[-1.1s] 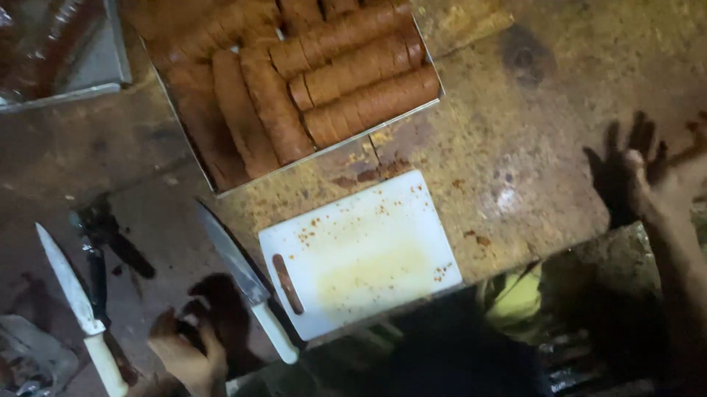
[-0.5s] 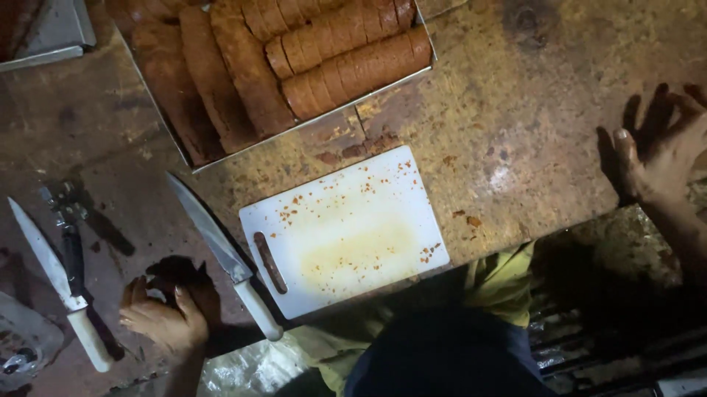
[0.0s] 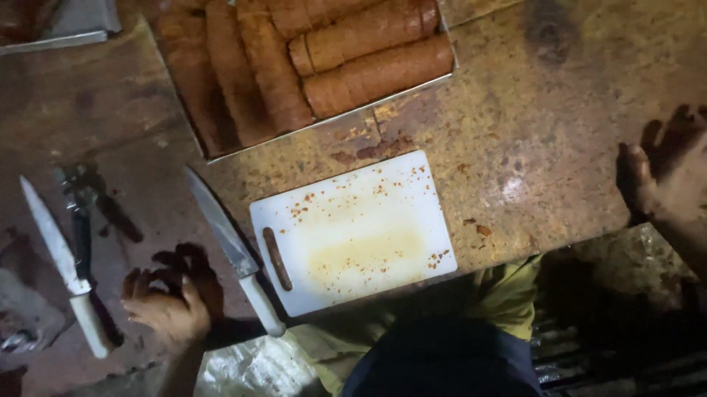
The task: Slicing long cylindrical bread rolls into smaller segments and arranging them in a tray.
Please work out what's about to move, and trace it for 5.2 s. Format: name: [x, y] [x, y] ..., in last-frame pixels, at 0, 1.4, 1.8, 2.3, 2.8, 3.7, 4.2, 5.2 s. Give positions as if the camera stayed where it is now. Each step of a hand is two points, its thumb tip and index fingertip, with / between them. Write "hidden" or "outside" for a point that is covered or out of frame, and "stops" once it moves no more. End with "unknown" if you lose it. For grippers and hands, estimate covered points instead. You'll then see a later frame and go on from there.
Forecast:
left hand: [184, 278]/[143, 273] [184, 277]/[142, 279] [184, 274]/[141, 277] [185, 276]/[149, 283] [172, 282]/[131, 299] [179, 280]/[144, 283] [180, 277]/[145, 286] [178, 278]/[139, 289]
right hand: [625, 150]/[648, 137] [638, 146]/[689, 121] [636, 144]/[688, 120] [643, 144]/[691, 129] [646, 150]/[704, 120] [648, 153]/[689, 139] [646, 146]/[690, 140] [649, 146]/[700, 139]

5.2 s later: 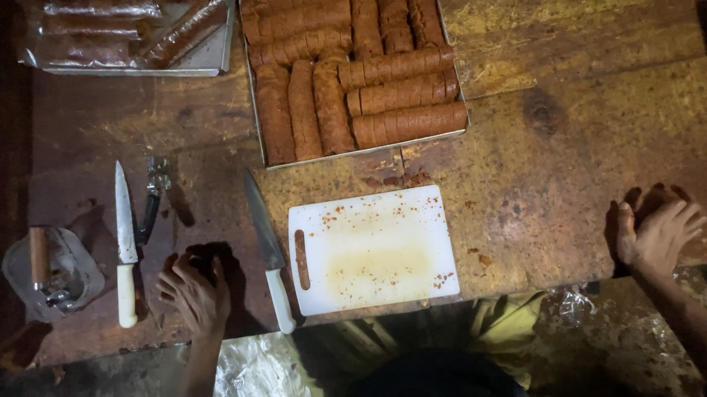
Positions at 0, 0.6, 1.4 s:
left hand: [217, 260]/[186, 260] [203, 257]/[181, 264] [249, 197]/[237, 198]
right hand: [624, 202]/[666, 202] [622, 204]/[665, 196] [440, 162]/[434, 152]

